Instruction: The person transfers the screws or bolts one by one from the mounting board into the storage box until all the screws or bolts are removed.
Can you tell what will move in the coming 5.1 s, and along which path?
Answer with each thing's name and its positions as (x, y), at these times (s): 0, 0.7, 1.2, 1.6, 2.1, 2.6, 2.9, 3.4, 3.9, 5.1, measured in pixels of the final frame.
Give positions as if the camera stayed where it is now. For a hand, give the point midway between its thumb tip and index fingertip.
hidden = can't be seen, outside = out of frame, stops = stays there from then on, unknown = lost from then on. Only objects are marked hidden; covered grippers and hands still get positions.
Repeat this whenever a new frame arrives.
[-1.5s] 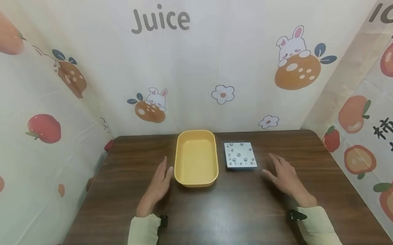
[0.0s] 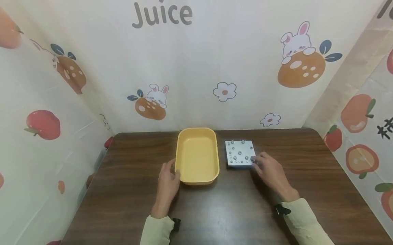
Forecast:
small metal screw: (253, 161) (253, 161) (252, 161) (253, 161) (253, 161) (253, 161) (253, 161) (250, 160) (247, 160) (233, 163)
left hand: (176, 166) (178, 166) (179, 167) (180, 167) (182, 166) (184, 170) stops
right hand: (254, 163) (253, 164) (253, 162) (255, 161) (256, 162) (256, 164) (257, 163) (253, 162) (248, 162) (234, 166)

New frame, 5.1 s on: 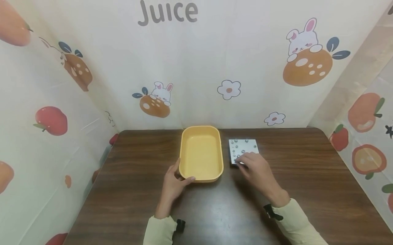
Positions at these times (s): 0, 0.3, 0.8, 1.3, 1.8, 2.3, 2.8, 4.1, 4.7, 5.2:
small metal screw: (237, 161) (234, 162) (229, 162) (222, 163) (217, 164) (214, 165) (210, 165) (203, 168) stops
right hand: (238, 164) (235, 165) (229, 165) (223, 164) (217, 166) (214, 167) (210, 167) (203, 169) stops

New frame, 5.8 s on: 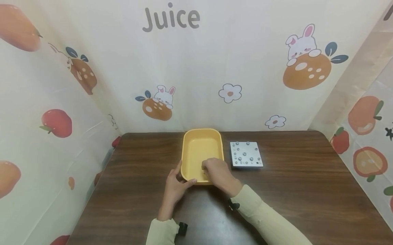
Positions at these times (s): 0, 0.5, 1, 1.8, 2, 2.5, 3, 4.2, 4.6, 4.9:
right hand: (207, 173) (211, 174) (212, 171) (211, 169) (212, 169) (210, 169) (210, 167) (211, 169) (211, 168) (212, 165)

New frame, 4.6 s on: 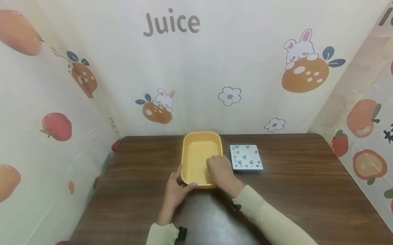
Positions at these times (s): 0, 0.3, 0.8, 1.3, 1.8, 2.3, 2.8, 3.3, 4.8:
right hand: (211, 170) (212, 167) (216, 167) (219, 166) (226, 165) (233, 164) (240, 165) (247, 166) (247, 166)

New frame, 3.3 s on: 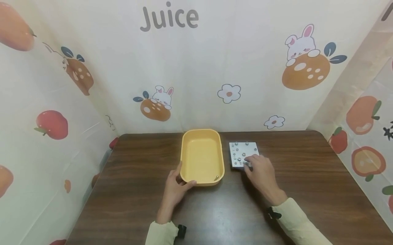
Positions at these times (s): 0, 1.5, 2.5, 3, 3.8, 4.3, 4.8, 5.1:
small metal screw: (245, 163) (246, 163) (246, 163) (247, 163) (248, 161) (245, 159) (239, 159) (235, 159)
right hand: (246, 165) (247, 164) (247, 165) (248, 165) (249, 161) (247, 160) (241, 159) (236, 159)

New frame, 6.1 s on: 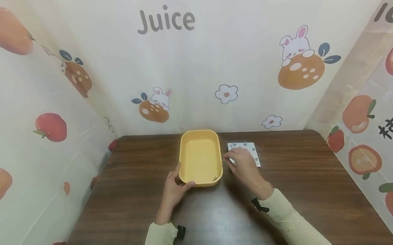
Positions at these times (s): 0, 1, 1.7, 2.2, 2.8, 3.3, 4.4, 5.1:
small metal screw: (223, 160) (218, 164) (216, 165) (213, 165) (210, 165) (207, 166) (203, 169) (202, 169)
right hand: (224, 160) (218, 163) (217, 166) (214, 165) (210, 166) (207, 166) (203, 168) (201, 168)

